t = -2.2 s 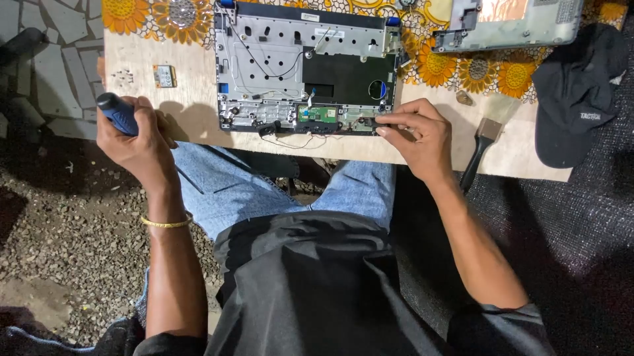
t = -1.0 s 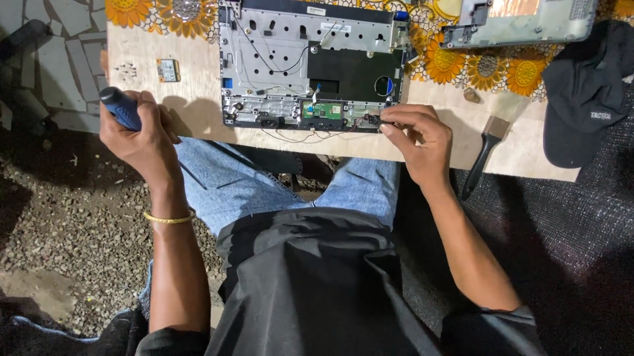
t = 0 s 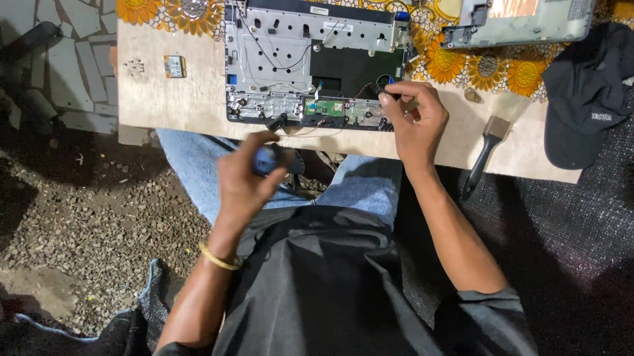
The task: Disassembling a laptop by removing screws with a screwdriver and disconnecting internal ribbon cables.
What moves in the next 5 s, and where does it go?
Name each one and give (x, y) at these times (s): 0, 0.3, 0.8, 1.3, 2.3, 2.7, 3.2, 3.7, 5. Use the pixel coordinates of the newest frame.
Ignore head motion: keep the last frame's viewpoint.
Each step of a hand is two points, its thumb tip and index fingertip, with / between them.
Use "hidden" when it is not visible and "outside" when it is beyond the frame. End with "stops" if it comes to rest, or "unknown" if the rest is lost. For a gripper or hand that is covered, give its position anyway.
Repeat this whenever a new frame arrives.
blue-handled screwdriver: (266, 159) (285, 141) (264, 135) (262, 137) (282, 132) (281, 114) (281, 124) (275, 123) (285, 125)
small black wired speaker: (390, 97) (388, 97) (396, 100) (401, 110) (379, 122) (376, 126) (366, 129) stops
small black wired speaker: (277, 123) (278, 121) (278, 119) (277, 120) (262, 108) hidden hidden hidden hidden
left hand: (285, 157)/(278, 138) (294, 147)/(287, 127) (282, 134)/(270, 117) (279, 136)/(273, 116) (292, 135)/(290, 114) (286, 119)/(281, 104) (291, 123)/(285, 112) (285, 125)/(280, 110) (290, 122)/(290, 114)
right hand: (384, 93)/(387, 91) (385, 96)/(390, 93) (397, 97)/(403, 95) (398, 106)/(403, 103) (371, 123)/(374, 119) (365, 126)/(366, 125) (345, 126)/(347, 122) (349, 119)/(349, 119) (360, 113)/(344, 118)

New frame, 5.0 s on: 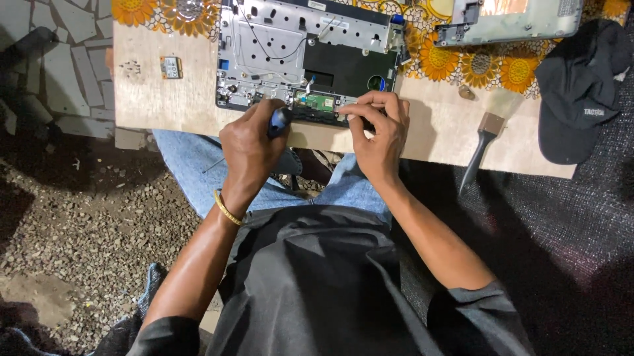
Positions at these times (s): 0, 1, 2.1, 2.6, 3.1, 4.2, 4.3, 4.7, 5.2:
blue-handled screwdriver: (279, 121) (307, 152) (288, 135) (287, 135) (285, 134) (282, 129) stops
small black wired speaker: (364, 124) (363, 114) (369, 116) (356, 121) (353, 121) (356, 122) (357, 120) (346, 119) (352, 120)
left hand: (284, 118)/(283, 109) (312, 164)/(310, 97) (298, 149)/(303, 97) (299, 151)/(304, 100) (297, 150)/(305, 102) (297, 144)/(304, 98) (295, 143)/(303, 99) stops
right hand: (353, 108)/(337, 113) (340, 99)/(349, 108) (366, 119)/(370, 107) (350, 118)/(350, 111) (346, 125)/(346, 121) (344, 125)/(349, 113) (346, 127)/(352, 110) (354, 121)/(352, 118) (357, 119)/(354, 115)

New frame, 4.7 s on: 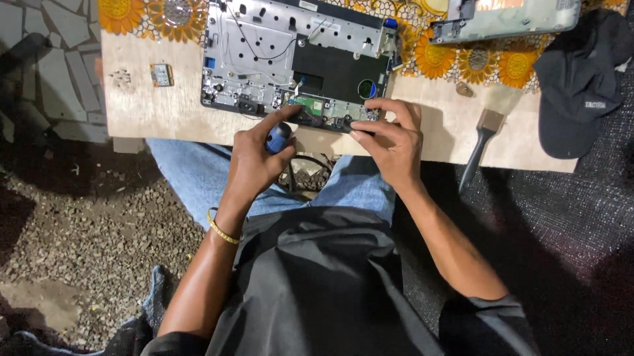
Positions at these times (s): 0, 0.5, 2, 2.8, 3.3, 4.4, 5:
blue-handled screwdriver: (278, 137) (278, 140) (325, 163) (328, 164) (333, 168) (324, 170) (328, 168)
small black wired speaker: (346, 125) (352, 125) (357, 134) (361, 134) (357, 130) stops
left hand: (293, 148)/(300, 109) (295, 148)/(301, 110) (329, 179)/(349, 132) (334, 178)/(352, 125) (335, 180)/(344, 120) (327, 179)/(333, 118) (330, 178)/(339, 118)

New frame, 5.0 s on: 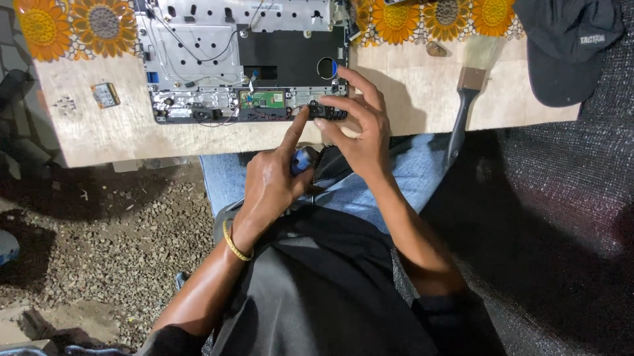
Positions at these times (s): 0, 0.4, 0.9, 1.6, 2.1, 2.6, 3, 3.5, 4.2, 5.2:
blue-handled screwdriver: (302, 159) (297, 156) (287, 153) (288, 156) (298, 156) (299, 157) (299, 159) (296, 158) (167, 166) (172, 140)
left hand: (308, 169)/(302, 105) (308, 170)/(302, 103) (302, 161)/(296, 101) (295, 170)/(297, 107) (300, 172)/(299, 106) (303, 174)/(299, 104) (302, 174)/(299, 106) (302, 172)/(297, 107) (193, 153)/(176, 125) (201, 122)/(182, 107)
right hand: (315, 120)/(317, 101) (319, 115)/(320, 100) (317, 120)/(320, 97) (313, 120)/(318, 108) (313, 119)/(320, 104) (323, 121)/(325, 105) (325, 120)/(323, 100) (327, 125)/(323, 100) (355, 110)/(356, 81) (351, 102)/(348, 78)

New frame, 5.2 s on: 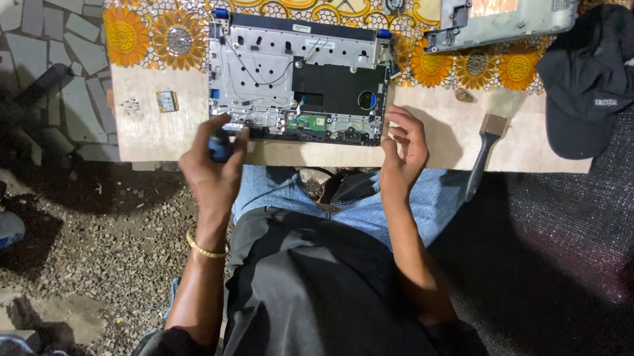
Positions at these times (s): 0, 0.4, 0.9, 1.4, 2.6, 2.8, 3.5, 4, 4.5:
blue-handled screwdriver: (218, 145) (196, 142) (193, 141) (198, 140) (201, 141) (200, 139) (199, 148) stops
open laptop chassis: (298, 78) (299, 79) (297, 78) (296, 77) (293, 84) (292, 83) (287, 84) (282, 91) (281, 93)
left hand: (246, 132)/(233, 117) (223, 132)/(213, 118) (214, 130)/(212, 123) (219, 131)/(215, 126) (221, 131)/(218, 130) (221, 130)/(217, 129) (217, 136)/(214, 134) (220, 137)/(214, 137) (214, 136)/(211, 135)
right hand: (383, 133)/(386, 113) (383, 127)/(386, 111) (382, 123)/(388, 110) (389, 121)/(391, 116) (389, 120)/(388, 115) (388, 121)/(387, 117) (388, 123)/(389, 118) (383, 128)/(382, 123) (382, 127)/(381, 124)

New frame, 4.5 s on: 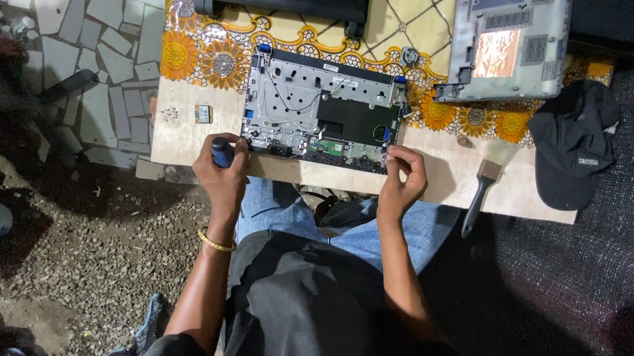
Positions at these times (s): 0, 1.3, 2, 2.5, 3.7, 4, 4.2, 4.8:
blue-handled screwdriver: (222, 152) (220, 153) (204, 144) (267, 160) (282, 132) (282, 140) (273, 140) hidden
open laptop chassis: (322, 111) (327, 110) (334, 111) (340, 115) stops
left hand: (241, 142)/(238, 140) (241, 143)/(236, 141) (232, 132)/(224, 126) (254, 141)/(286, 136) (272, 103)/(300, 110) (271, 117)/(299, 119) (259, 119)/(289, 120) (321, 159)/(317, 152)

